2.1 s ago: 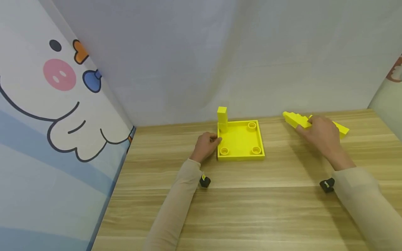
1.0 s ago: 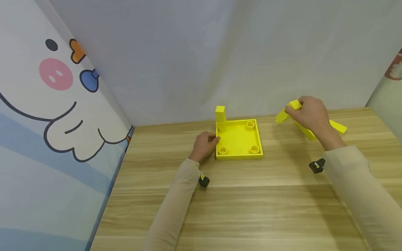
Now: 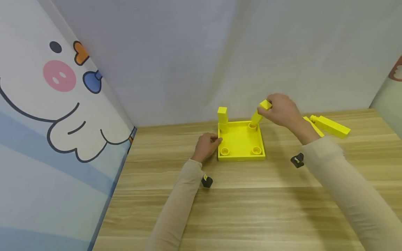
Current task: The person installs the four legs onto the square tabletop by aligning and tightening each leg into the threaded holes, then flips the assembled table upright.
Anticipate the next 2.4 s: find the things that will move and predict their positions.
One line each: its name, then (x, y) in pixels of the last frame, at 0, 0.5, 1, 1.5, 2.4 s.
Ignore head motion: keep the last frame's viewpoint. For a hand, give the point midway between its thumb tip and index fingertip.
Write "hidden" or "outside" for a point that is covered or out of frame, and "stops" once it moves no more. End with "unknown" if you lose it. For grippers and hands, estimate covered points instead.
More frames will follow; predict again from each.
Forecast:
yellow square table leg: (260, 114) (256, 115) (255, 116) stops
right hand: (258, 112) (254, 114) (252, 113) stops

